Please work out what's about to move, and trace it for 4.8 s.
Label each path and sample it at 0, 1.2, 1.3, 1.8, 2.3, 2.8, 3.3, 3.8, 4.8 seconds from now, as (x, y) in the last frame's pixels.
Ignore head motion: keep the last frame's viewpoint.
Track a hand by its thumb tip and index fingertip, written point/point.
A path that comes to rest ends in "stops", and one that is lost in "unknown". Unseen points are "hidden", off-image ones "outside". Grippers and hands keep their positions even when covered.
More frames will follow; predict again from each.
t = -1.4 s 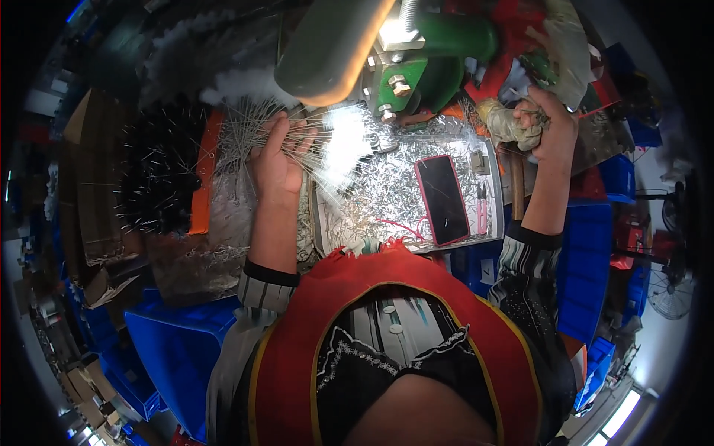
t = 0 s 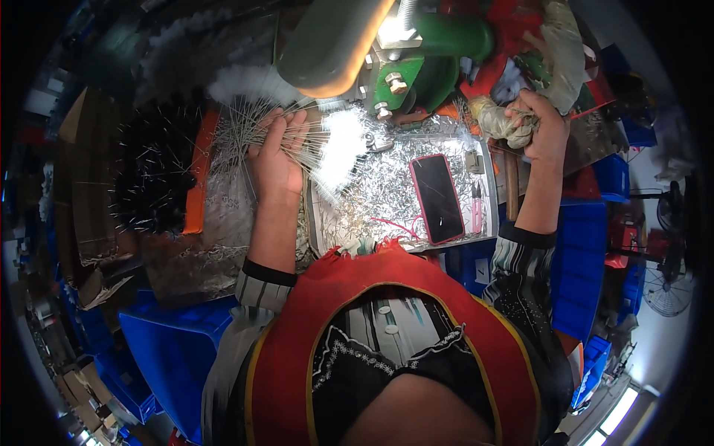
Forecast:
right hand: (527, 90)/(522, 99) (524, 92)/(524, 108) (525, 92)/(524, 108) (531, 83)/(529, 98) (527, 89)/(522, 99) (529, 87)/(527, 98) (522, 92)/(521, 106) (528, 89)/(527, 101) (509, 101)/(510, 100)

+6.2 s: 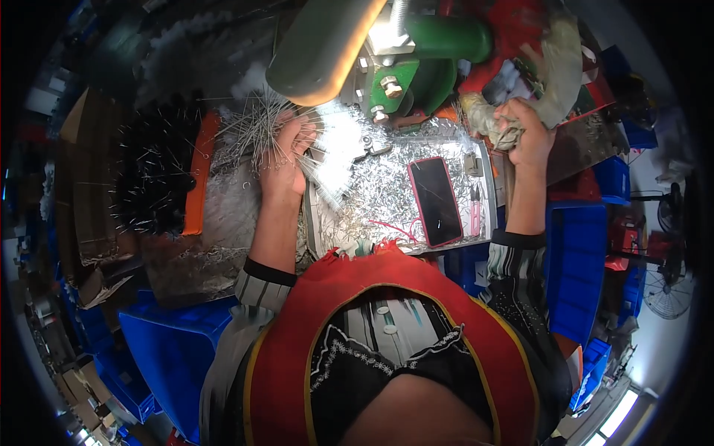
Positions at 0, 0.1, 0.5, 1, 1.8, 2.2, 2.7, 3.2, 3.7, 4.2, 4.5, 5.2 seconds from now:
right hand: (513, 99)/(511, 104) (520, 93)/(518, 103) (529, 87)/(525, 99) (512, 101)/(507, 100) (520, 95)/(515, 101) (516, 100)/(512, 103) (524, 91)/(522, 95) (524, 93)/(520, 103) (508, 102)/(505, 107) (526, 91)/(521, 99) (510, 105)/(506, 109) (524, 95)/(521, 108)

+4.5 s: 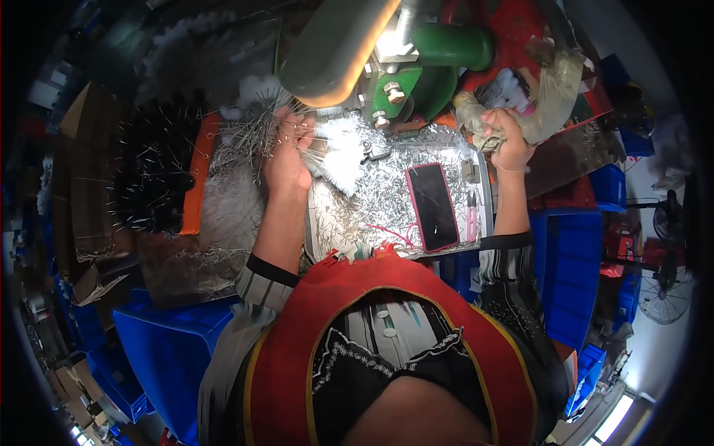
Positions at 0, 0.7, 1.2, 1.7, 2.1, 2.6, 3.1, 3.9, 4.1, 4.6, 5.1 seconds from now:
bunch of white wire-stem brushes: (299, 133) (293, 136) (292, 138) (300, 131) (302, 134) (303, 132) (286, 126) (290, 125) (283, 125) stops
left hand: (287, 117)/(284, 110) (283, 124)/(280, 115) (283, 121)/(279, 113) (301, 117)/(299, 114) (301, 116)/(297, 110) (307, 116)/(306, 113) (292, 124)/(291, 120) (296, 115)/(293, 112) (287, 117)/(285, 114) (282, 116)/(281, 116) (306, 125)/(297, 113)
right hand: (506, 112)/(501, 116) (519, 102)/(516, 115) (522, 102)/(517, 109) (519, 99)/(516, 110) (520, 98)/(518, 110) (503, 110)/(503, 112) (517, 100)/(515, 109) (509, 108)/(503, 118) (515, 102)/(511, 116) (525, 95)/(524, 108) (517, 98)/(515, 108)

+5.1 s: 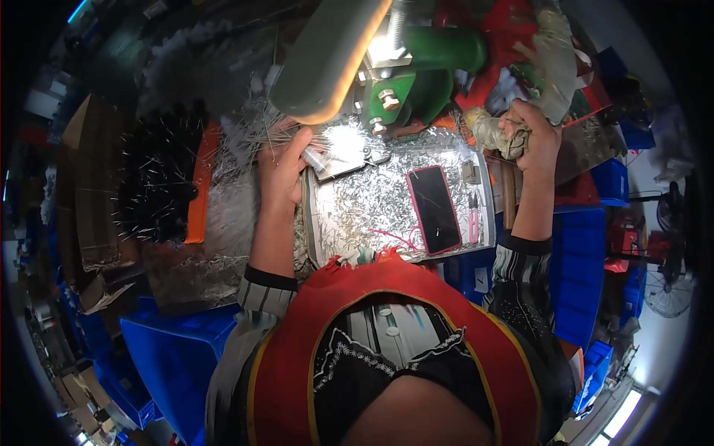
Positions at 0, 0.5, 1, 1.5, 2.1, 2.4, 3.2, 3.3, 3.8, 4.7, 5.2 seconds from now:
left hand: (309, 130)/(300, 117) (296, 134)/(291, 125) (296, 133)/(292, 124) (293, 135)/(287, 126) (298, 132)/(291, 124) (292, 135)/(285, 125) (291, 131)/(283, 123) (289, 132)/(280, 124) (288, 131)/(277, 124) (301, 124)/(293, 119) (293, 125)/(286, 121)
right hand: (520, 100)/(517, 110) (521, 104)/(519, 118) (525, 98)/(521, 109) (524, 100)/(519, 113) (506, 114)/(503, 116) (521, 102)/(516, 111) (511, 110)/(505, 115) (519, 103)/(514, 112) (524, 99)/(518, 108) (523, 98)/(520, 107) (524, 101)/(519, 113)

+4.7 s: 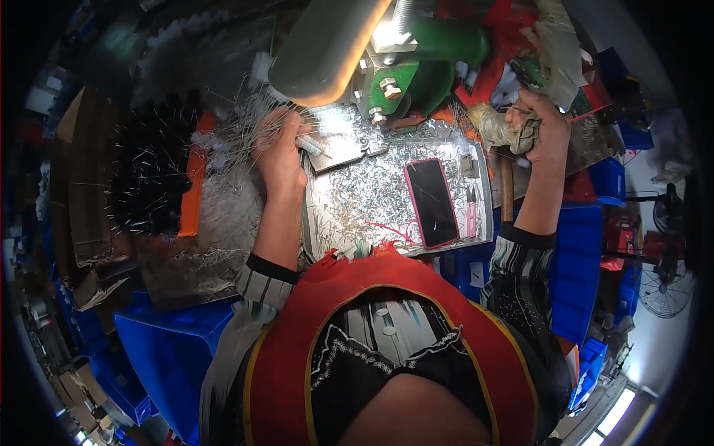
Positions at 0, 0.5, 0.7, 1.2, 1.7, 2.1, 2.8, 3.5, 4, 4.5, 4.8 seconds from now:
left hand: (297, 115)/(288, 110) (289, 116)/(281, 112) (288, 115)/(280, 111) (288, 115)/(282, 112) (290, 114)/(286, 110) (289, 113)/(285, 107) (287, 112)/(284, 105) (281, 113)/(277, 108) (281, 111)/(275, 106) (305, 108)/(300, 102) (290, 108)/(292, 100)
right hand: (525, 92)/(521, 101) (525, 95)/(520, 107) (528, 93)/(522, 107) (512, 106)/(508, 109) (524, 94)/(520, 106) (513, 104)/(509, 111) (522, 100)/(519, 99) (524, 94)/(520, 106) (520, 100)/(517, 106) stops

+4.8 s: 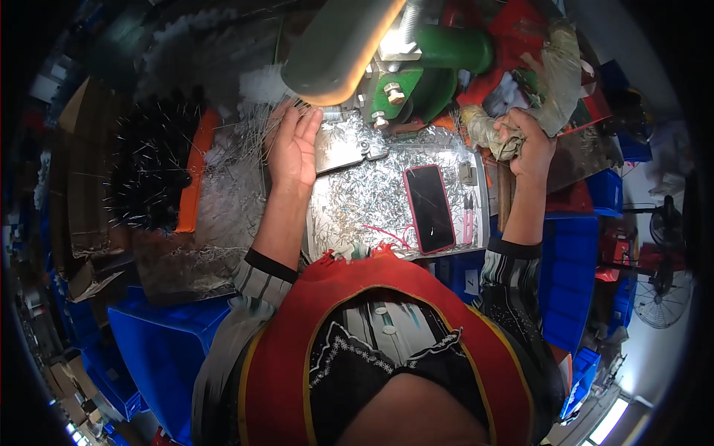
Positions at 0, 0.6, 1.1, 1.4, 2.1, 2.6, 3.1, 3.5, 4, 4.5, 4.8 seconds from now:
bunch of white wire-stem brushes: (270, 108) (270, 111) (256, 142) (245, 162) (248, 167) (255, 169) (246, 172) (231, 175) (191, 189) (149, 195) (164, 181)
cloth-wrapped press handwheel: (537, 97) (536, 94) (524, 97) (513, 91) stops
left hand: (291, 109)/(293, 102) (293, 108)/(295, 100) (281, 137)/(276, 129) (295, 196)/(291, 173) (241, 203)/(224, 197) (260, 211)/(260, 198) (227, 174)/(239, 173) (249, 186)/(244, 170) (223, 216)/(216, 173) (186, 191)/(165, 170) (201, 184)/(191, 165)
right hand: (517, 106)/(513, 113) (522, 104)/(518, 114) (496, 113)/(491, 116) (468, 141)/(468, 137) (256, 190)/(274, 185) (255, 184)/(259, 189) (249, 203)/(251, 207) (246, 178)/(272, 177) (274, 101)/(276, 99) (260, 157)/(260, 155) (258, 152)/(258, 152)

